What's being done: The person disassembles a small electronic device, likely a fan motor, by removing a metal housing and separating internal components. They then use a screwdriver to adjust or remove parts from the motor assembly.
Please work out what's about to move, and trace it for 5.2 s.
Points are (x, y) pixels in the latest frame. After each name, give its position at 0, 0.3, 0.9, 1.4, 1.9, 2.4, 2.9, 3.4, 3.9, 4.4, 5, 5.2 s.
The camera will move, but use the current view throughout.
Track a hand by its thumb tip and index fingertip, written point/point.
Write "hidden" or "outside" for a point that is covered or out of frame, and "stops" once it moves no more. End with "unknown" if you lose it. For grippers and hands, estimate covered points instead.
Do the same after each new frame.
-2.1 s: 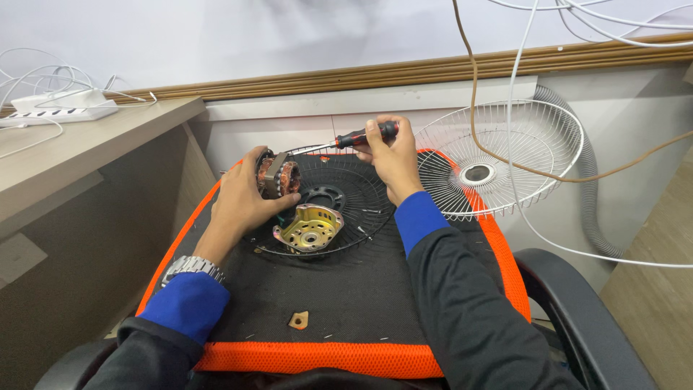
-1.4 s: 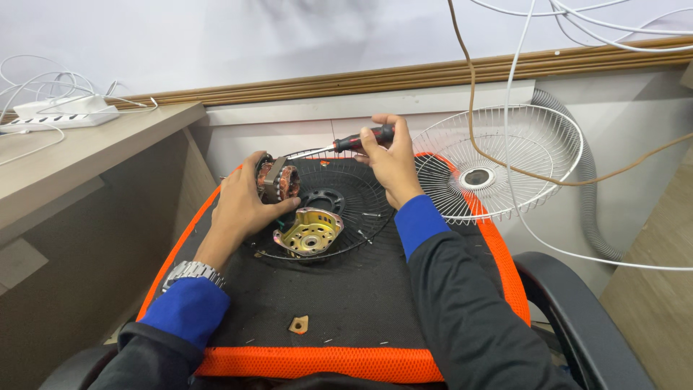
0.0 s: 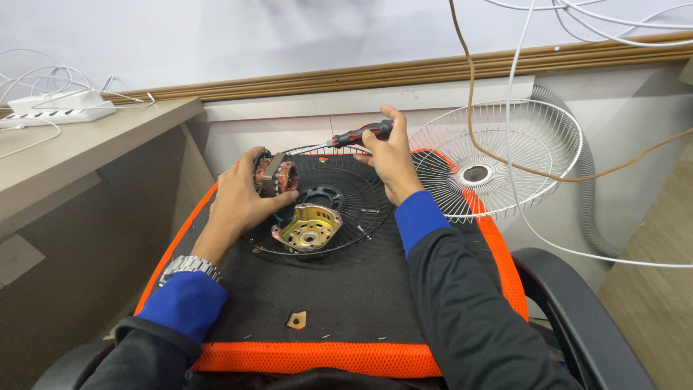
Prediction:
right hand: (368, 131)/(382, 111) (370, 127)/(379, 120) (369, 123)/(373, 122) (372, 128)/(378, 117) (372, 125)/(376, 120) (367, 129)/(377, 128) (372, 130)/(378, 121) stops

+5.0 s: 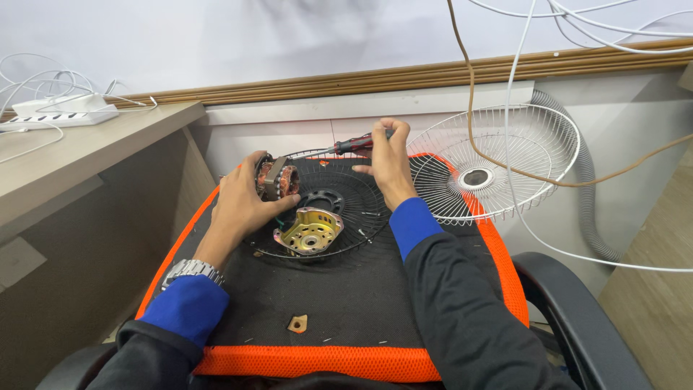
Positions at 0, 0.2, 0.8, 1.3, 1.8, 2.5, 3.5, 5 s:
right hand: (375, 130)/(379, 129) (372, 127)/(377, 126) (372, 133)/(381, 123) (373, 124)/(375, 112) (371, 124)/(373, 117) (373, 130)/(375, 127) (379, 125)/(372, 116) (370, 130)/(386, 112)

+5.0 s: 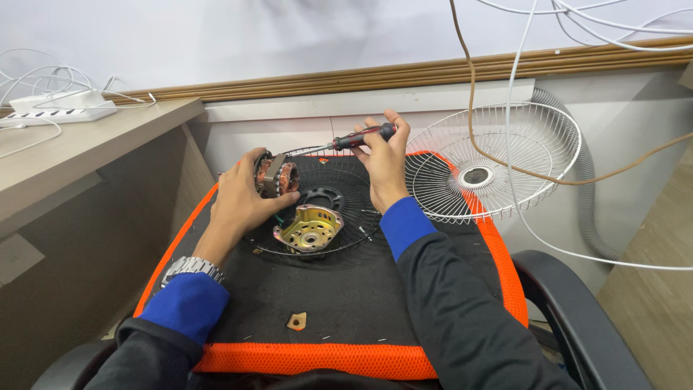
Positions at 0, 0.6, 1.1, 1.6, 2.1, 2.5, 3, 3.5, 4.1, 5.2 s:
right hand: (370, 127)/(386, 110) (365, 128)/(378, 120) (368, 134)/(385, 120) (367, 127)/(380, 116) (365, 126)/(377, 121) (365, 133)/(379, 126) (370, 131)/(383, 119) stops

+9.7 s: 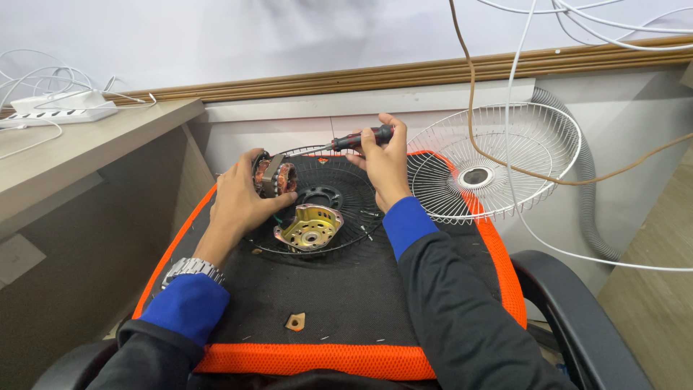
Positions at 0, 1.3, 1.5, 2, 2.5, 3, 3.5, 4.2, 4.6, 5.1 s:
right hand: (367, 130)/(379, 117) (363, 130)/(370, 122) (363, 132)/(372, 117) (359, 132)/(371, 121) (359, 133)/(372, 121) (361, 131)/(371, 119) (359, 130)/(369, 124) (356, 131)/(367, 127) (358, 132)/(368, 126) (360, 131)/(372, 123)

